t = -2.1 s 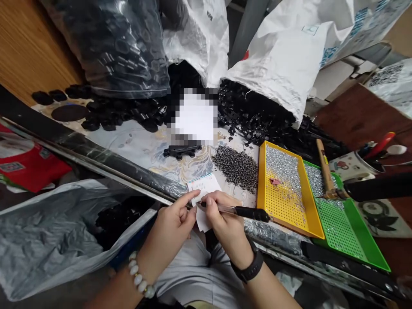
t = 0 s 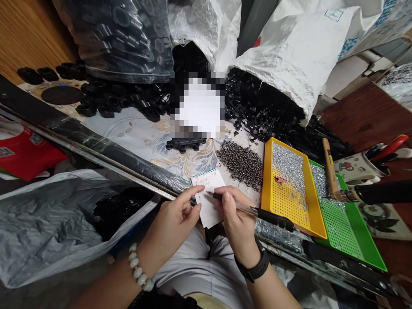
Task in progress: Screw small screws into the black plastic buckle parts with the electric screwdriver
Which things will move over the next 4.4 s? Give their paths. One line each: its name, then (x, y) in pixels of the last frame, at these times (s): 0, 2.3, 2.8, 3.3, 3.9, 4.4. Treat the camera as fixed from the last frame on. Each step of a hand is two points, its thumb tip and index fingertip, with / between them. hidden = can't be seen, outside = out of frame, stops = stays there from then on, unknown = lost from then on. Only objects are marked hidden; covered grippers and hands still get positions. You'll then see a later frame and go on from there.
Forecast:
black pen: (251, 210) hidden hidden hidden (330, 238) (301, 271)
white paper pad with printed heading: (201, 108) hidden hidden (218, 162) (221, 175) (216, 225)

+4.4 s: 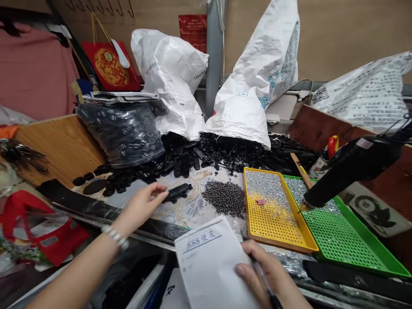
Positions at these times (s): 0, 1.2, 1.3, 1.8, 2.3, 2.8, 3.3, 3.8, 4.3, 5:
black pen: (264, 279) (273, 212) (270, 210) (208, 224) (206, 229) (201, 194) (201, 197) (200, 200) (198, 203) (198, 195)
white paper pad with printed heading: (214, 268) (187, 236) (187, 239) (196, 243) (194, 246) (195, 241) (193, 245) (196, 244) (195, 245) (182, 247)
pink binder clip: (261, 203) (261, 203) (260, 203) (193, 219) (192, 216) (192, 196) stops
left hand: (172, 194)/(170, 195) (178, 228)/(173, 220) (176, 233)/(170, 221) (186, 228)/(186, 214) (185, 227)/(190, 222) (183, 241)/(186, 224) (182, 233)/(185, 225) (186, 216)/(187, 198) (185, 214)/(185, 197) (179, 196)/(181, 195)
right hand: (235, 261)/(233, 262) (263, 201)/(264, 205) (263, 200)/(264, 205) (194, 214)/(196, 220) (188, 216)/(193, 213) (187, 193)/(190, 194) (188, 195)/(191, 196) (189, 195)/(191, 196) stops

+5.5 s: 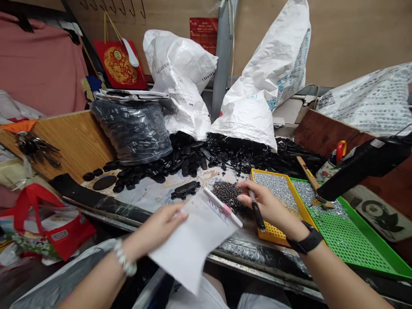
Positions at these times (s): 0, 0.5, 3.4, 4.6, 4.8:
black pen: (256, 211) (274, 222) (268, 221) hidden hidden
white paper pad with printed heading: (194, 235) (198, 200) (174, 113) stops
pink binder clip: (226, 209) (212, 183) hidden hidden hidden
black plastic buckle body: (186, 190) hidden (157, 81) (222, 215) (229, 222)
left hand: (191, 212)/(192, 217) (191, 189)/(187, 192) (162, 95)/(162, 95) (235, 214)/(228, 205) (237, 222)/(232, 205)
right hand: (236, 197)/(235, 193) (260, 208)/(255, 206) (260, 207)/(255, 203) (408, 229)/(382, 223) (378, 212)/(370, 194)

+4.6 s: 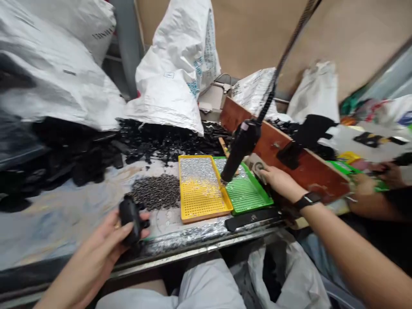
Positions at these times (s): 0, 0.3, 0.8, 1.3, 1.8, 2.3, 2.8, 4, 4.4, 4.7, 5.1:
black plastic buckle body: (131, 221) (139, 226) (141, 232) (152, 227) (165, 228) (164, 223) (167, 226) (132, 234) (116, 231) outside outside
black electric screwdriver: (240, 149) (240, 149) (240, 149) (240, 149) (239, 149) (260, 155) (270, 159) (243, 146) (243, 143) stops
left hand: (141, 217)/(142, 206) (142, 225)/(144, 205) (149, 232)/(147, 218) (157, 225)/(155, 212) (172, 222)/(167, 215) (172, 221)/(166, 210) (173, 224)/(169, 212) (131, 241)/(133, 215) (120, 230)/(115, 215) (10, 269)/outside outside
right hand: (270, 177)/(261, 177) (254, 172)/(250, 161) unknown

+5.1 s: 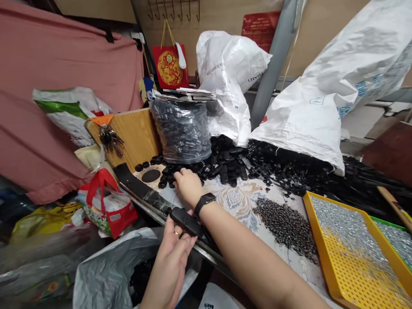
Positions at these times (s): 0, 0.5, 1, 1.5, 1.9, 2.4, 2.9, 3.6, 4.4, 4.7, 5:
black plastic buckle body: (186, 221) (182, 224) (178, 224) (245, 227) (292, 242) (326, 282) (324, 282) (327, 283) (324, 282) stops
small black oval plastic cap: hidden (186, 186) (187, 195) (260, 235) (305, 253) (327, 283) (323, 280) (327, 283) (325, 281) (324, 279) (323, 277)
left hand: (188, 225)/(176, 206) (187, 227)/(177, 207) (186, 227)/(176, 206) (261, 249)/(230, 210) (319, 272)/(284, 224) (357, 294)/(313, 255) (352, 293)/(312, 263) (357, 293)/(320, 266) (357, 296)/(319, 261) (355, 297)/(320, 260) (351, 295)/(317, 258)
right hand: (177, 180)/(177, 179) (187, 187)/(182, 187) (190, 199)/(182, 195) (265, 242)/(258, 224) (318, 266)/(311, 263) outside outside unknown

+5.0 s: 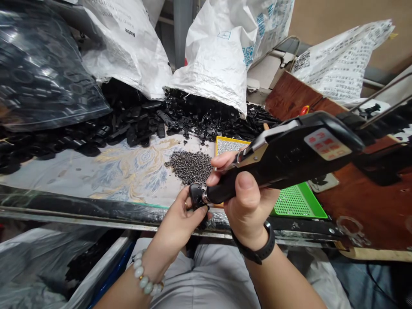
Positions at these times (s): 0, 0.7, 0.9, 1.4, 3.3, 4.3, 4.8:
black plastic buckle body: hidden hidden hidden hidden hidden (154, 178) (148, 214)
left hand: (211, 204)/(202, 187) (211, 204)/(202, 188) (211, 203)/(203, 186) (211, 205)/(204, 187) (136, 131)/(127, 127) (132, 162)/(152, 166) (147, 213)/(156, 210)
right hand: (238, 171)/(227, 166) (235, 172)/(226, 164) (234, 175)/(225, 167) (238, 174)/(229, 168) (262, 160)/(262, 149) (183, 170)/(178, 169) (188, 186)/(185, 184)

